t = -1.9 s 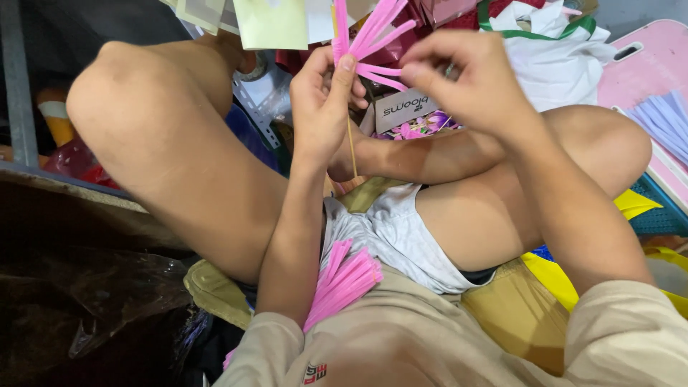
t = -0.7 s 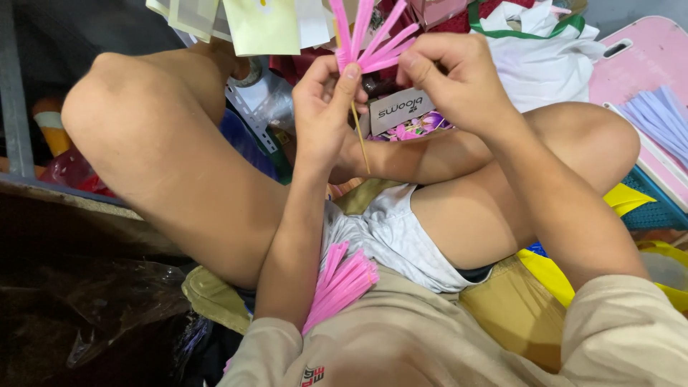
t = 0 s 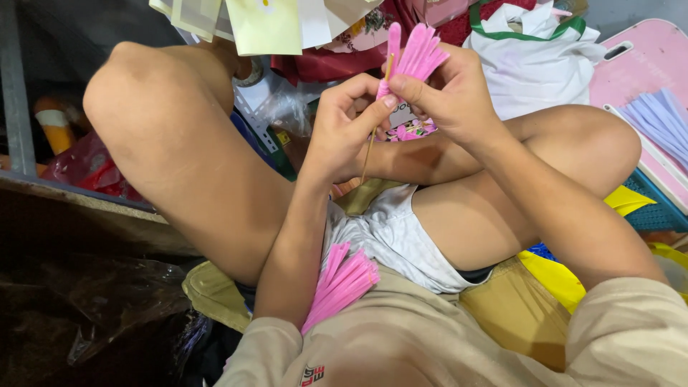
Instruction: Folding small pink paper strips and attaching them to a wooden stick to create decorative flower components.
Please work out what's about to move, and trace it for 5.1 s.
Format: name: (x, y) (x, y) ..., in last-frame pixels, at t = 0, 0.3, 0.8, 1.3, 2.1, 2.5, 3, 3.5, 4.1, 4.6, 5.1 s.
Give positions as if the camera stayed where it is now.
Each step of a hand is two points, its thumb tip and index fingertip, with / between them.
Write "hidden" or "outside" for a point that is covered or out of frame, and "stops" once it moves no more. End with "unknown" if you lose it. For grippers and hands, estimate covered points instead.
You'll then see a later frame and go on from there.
pink pipe-cleaner flower petal: (409, 65) (409, 61) (400, 62) (402, 60) (414, 65) (420, 62) (422, 75) (411, 70) (374, 63) (370, 18) (229, 27)
thin wooden stick: (375, 120) (370, 108) (366, 103) (374, 111) (369, 113) (380, 109) (372, 109) (367, 107) (335, 98) (363, 75) (458, 29)
left hand: (396, 99)/(393, 104) (376, 79)/(381, 74) (375, 80)/(370, 68) (378, 81)/(380, 83) (388, 92)/(388, 84) (395, 85)/(389, 67) (385, 90)/(383, 80) (380, 84)/(382, 76) (340, 72)/(350, 65) (353, 45)/(345, 49) (246, 58)/(225, 41)
right hand: (389, 78)/(397, 84) (392, 62)/(395, 67) (390, 73)/(392, 67) (391, 75)/(397, 74) (391, 73)/(397, 78) (401, 60)/(412, 71) (405, 74)/(402, 79) (405, 69)/(404, 67) (494, 20)/(488, 19) (378, 96)/(373, 106) (476, 34)/(469, 44)

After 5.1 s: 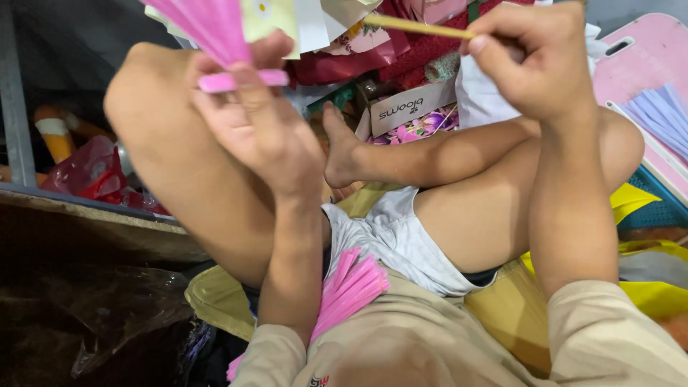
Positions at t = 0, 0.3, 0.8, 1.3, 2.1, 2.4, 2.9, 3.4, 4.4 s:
pink pipe-cleaner flower petal: (224, 41) (353, 52) (369, 47) (338, 46) (357, 49) (418, 33) (400, 43) (380, 72) (385, 73)
thin wooden stick: (457, 33) (386, 104) (401, 73) (490, 179) (493, 86) (494, 55) (474, 37) (378, 83) (390, 84)
left hand: (242, 72)/(220, 55) (356, 77)/(351, 66) (378, 74)/(382, 75) (351, 60)/(355, 62) (371, 73)/(373, 73) (388, 84)/(387, 63) (369, 74)/(372, 68) (339, 71)/(344, 73) (282, 62)/(252, 31)
right hand: (475, 38)/(468, 48) (382, 109)/(381, 86) (396, 77)/(408, 76) (440, 119)/(437, 120) (431, 33)/(443, 20) (433, 33)/(452, 47) (394, 66)/(411, 78) (372, 97)/(399, 115) (378, 103)/(385, 107)

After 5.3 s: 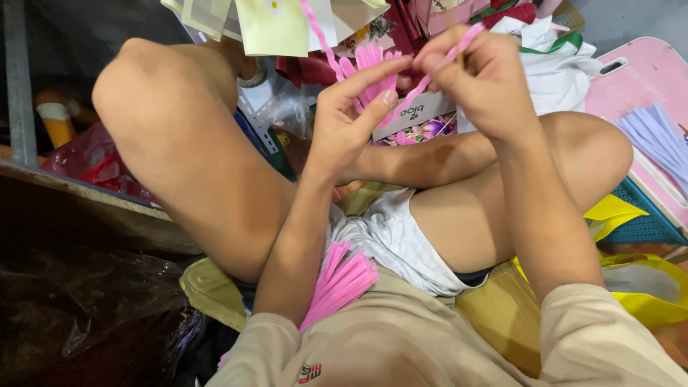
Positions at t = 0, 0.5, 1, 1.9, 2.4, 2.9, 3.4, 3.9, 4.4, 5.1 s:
pink pipe-cleaner flower petal: (374, 73) (412, 106) (387, 97) (397, 148) (388, 128) (384, 146) (395, 129) (392, 115) (398, 114) (370, 99)
thin wooden stick: (462, 65) (487, 34) (449, 55) (393, 71) (425, 66) (414, 76) (444, 68) (449, 65) (447, 69) (475, 89)
left hand: (396, 93)/(405, 61) (427, 142)/(445, 124) (409, 134)/(418, 107) (398, 120)/(437, 160) (369, 94)/(437, 131) (378, 104)/(423, 177) (382, 126)/(403, 134) (395, 104)/(409, 100) (396, 113)/(412, 114) (383, 95)/(390, 98)
right hand: (425, 55)/(421, 63) (462, 26)/(427, 65) (407, 86)/(414, 93) (374, 110)/(369, 112) (392, 84)/(382, 95) (385, 122)/(370, 114) (405, 99)/(395, 98) (398, 92)/(399, 85) (392, 105)/(393, 99) (419, 61)/(424, 57)

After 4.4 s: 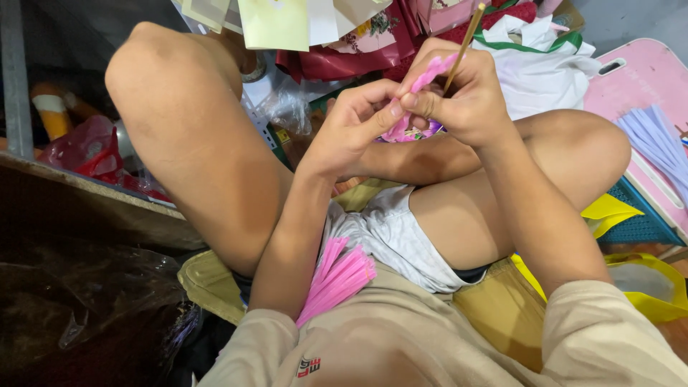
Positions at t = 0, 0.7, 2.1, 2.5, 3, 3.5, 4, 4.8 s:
pink pipe-cleaner flower petal: (406, 108) (378, 93) (373, 91) (412, 161) (383, 90) (388, 106) (401, 212) (356, 99)
thin wooden stick: (457, 62) (485, 83) (462, 120) (446, 105) (433, 136) (407, 135) (433, 223) (441, 170)
left hand: (405, 107)/(420, 108) (391, 89)/(397, 92) (382, 93)/(391, 93) (423, 174)/(435, 170) (392, 93)/(402, 97) (388, 112)/(391, 118) (399, 218)/(392, 229) (354, 76)/(356, 89)
right hand: (400, 98)/(401, 93) (429, 54)/(434, 50) (430, 111)/(458, 130) (406, 111)/(424, 126) (422, 113)/(434, 124) (404, 135)/(404, 130) (407, 213)/(434, 207) (427, 216)/(447, 221)

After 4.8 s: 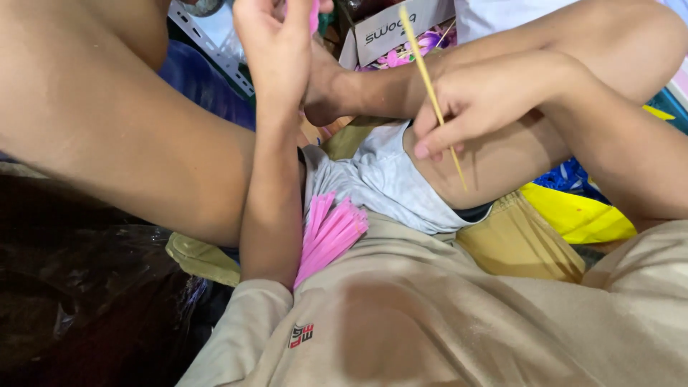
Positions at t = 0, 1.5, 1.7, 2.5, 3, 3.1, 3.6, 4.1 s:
pink pipe-cleaner flower petal: (314, 15) hidden (280, 17) (284, 17) (286, 2) (293, 4) (381, 2) outside
thin wooden stick: (433, 99) (400, 53) (392, 68) (390, 79) (415, 49) (432, 34) outside outside
right hand: (420, 158)/(444, 160) (372, 80)/(410, 102) (368, 106)/(404, 125) (373, 118)/(417, 130) (382, 53)/(414, 84) outside/(424, 37) outside/(428, 20) outside/(449, 2)

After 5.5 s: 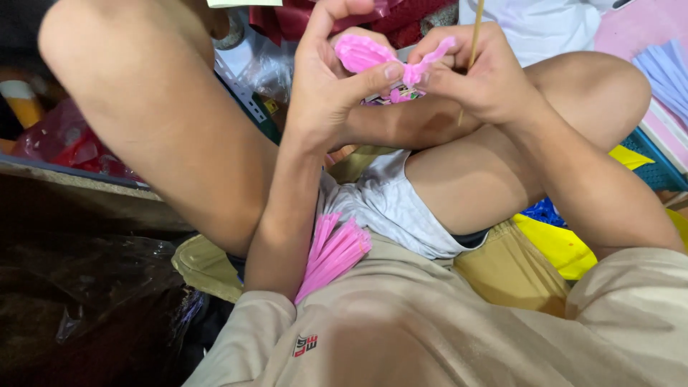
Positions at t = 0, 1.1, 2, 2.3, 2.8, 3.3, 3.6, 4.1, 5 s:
pink pipe-cleaner flower petal: (371, 58) (395, 43) (377, 39) (341, 38) (340, 32) (400, 74) (401, 91) (406, 71) (381, 73)
thin wooden stick: (473, 52) (467, 53) (438, 31) (450, 34) (426, 49) (482, 31) (505, 29) (496, 29) (480, 38)
left hand: (404, 70)/(370, 14) (418, 69)/outside (357, 17)/(375, 5) (316, 13)/(328, 3) (306, 11)/outside (403, 53)/outside (411, 71)/outside (403, 57)/(411, 71) (411, 62)/(381, 41)
right hand: (408, 74)/(409, 74) (417, 81)/(413, 99) (396, 63)/(388, 76) (410, 54)/(398, 75) (391, 74)/(399, 91) (420, 51)/(411, 30) (417, 75)/(414, 54) (415, 61)/(414, 54) (409, 68)/(413, 62)

